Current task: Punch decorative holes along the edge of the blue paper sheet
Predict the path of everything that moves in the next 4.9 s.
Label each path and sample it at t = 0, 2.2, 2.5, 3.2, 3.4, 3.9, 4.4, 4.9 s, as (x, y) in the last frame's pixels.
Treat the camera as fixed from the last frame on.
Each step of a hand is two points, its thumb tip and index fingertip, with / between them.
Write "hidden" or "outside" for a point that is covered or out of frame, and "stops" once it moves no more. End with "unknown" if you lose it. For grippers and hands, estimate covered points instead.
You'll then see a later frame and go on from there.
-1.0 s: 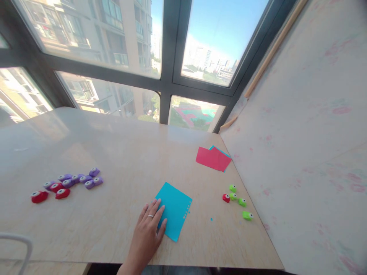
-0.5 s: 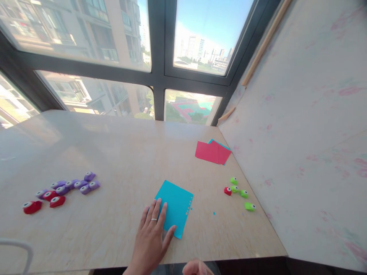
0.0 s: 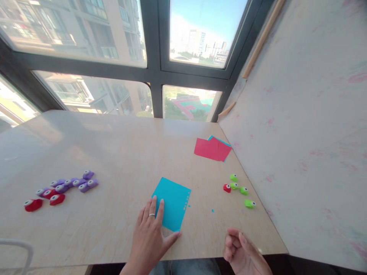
blue paper sheet: (171, 203) (166, 200) stops
purple craft punch: (84, 187) (71, 192) (117, 188) (182, 201) (187, 201) (196, 199) (193, 200) (189, 200)
left hand: (177, 229)/(164, 201) (76, 192)/(72, 190) (114, 190)/(116, 186) (181, 204)/(181, 191) (185, 206)/(185, 192) (181, 219)/(182, 209) (176, 212)/(178, 211) (179, 216)/(181, 215)

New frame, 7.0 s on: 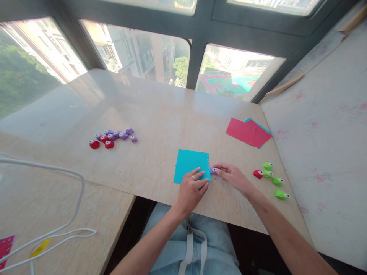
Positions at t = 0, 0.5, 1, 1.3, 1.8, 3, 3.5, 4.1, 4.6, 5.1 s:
purple craft punch: (213, 170) (213, 170) (212, 171) (211, 170) (212, 170) (212, 169) (213, 170) (215, 170) (215, 172) (222, 171)
right hand: (215, 170)/(211, 168) (213, 169)/(211, 166) (210, 169)/(210, 168) (209, 170)/(212, 170) (210, 171)/(215, 171) (212, 171)/(216, 170) (211, 170)/(213, 171) (216, 173)/(211, 168) (216, 174)/(212, 169) (225, 172)/(221, 165)

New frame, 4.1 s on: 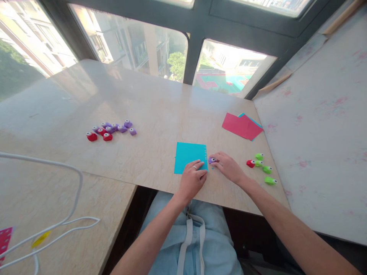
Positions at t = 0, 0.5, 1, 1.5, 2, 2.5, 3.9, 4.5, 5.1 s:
purple craft punch: (212, 160) (212, 162) (219, 160) (220, 160) (212, 160) (212, 162) (210, 163) stops
left hand: (205, 174)/(208, 174) (206, 173)/(208, 173) (203, 168)/(206, 166) (202, 168)/(204, 165) (204, 170)/(206, 168) (205, 173)/(208, 172) (208, 176)/(210, 176) stops
right hand: (213, 163)/(208, 159) (213, 164)/(210, 159) (222, 160)/(217, 155) (224, 159)/(216, 156) (213, 163)/(211, 158) (212, 164)/(210, 160) (211, 165)/(207, 161) stops

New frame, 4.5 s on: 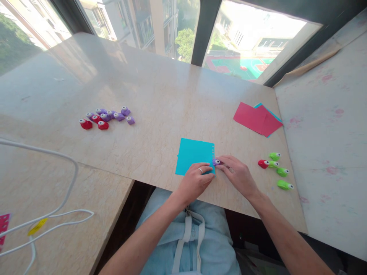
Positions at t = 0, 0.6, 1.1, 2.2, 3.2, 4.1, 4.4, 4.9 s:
right hand: (219, 164)/(214, 161) (220, 164)/(213, 161) (219, 165)/(212, 161) (211, 162)/(217, 165) (208, 165)/(214, 165) (215, 169)/(211, 160) (220, 165)/(214, 160) (220, 167)/(214, 163)

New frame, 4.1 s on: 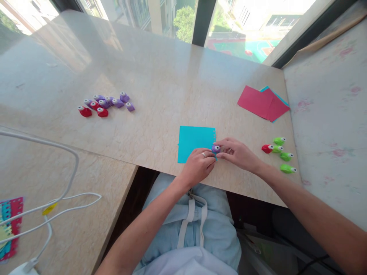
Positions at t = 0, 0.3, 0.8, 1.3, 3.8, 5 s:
purple craft punch: (216, 150) (220, 147) (220, 149) (220, 149) hidden (270, 161)
red craft punch: (103, 112) (103, 112) (103, 112) (103, 112) (100, 115) (215, 160)
left hand: (216, 161)/(216, 162) (214, 160)/(214, 162) (215, 157)/(216, 157) (213, 158)/(214, 158) (106, 116)/(97, 110) (217, 166)/(216, 156)

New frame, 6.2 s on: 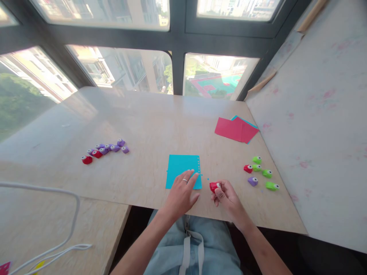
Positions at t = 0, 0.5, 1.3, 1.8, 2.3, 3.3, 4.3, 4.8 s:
blue paper sheet: (183, 171) (184, 171) (186, 182) (187, 183) (186, 183) (187, 184) (182, 182) (182, 175)
red craft punch: (214, 187) (214, 185) (210, 191) (211, 193) (211, 190) (208, 195) (207, 189) (206, 182)
left hand: (198, 193)/(199, 175) (194, 184)/(196, 182) (188, 199)/(196, 194) (189, 200)/(197, 197) (189, 200)/(196, 197) (192, 201)/(199, 198) (186, 187)/(191, 191) (194, 180)/(195, 192)
right hand: (217, 187)/(214, 187) (219, 185)/(217, 181) (215, 187)/(211, 186) (213, 188)/(211, 189) (213, 186)/(212, 187) (209, 192)/(209, 191) (209, 186)/(205, 184) (208, 178)/(206, 178)

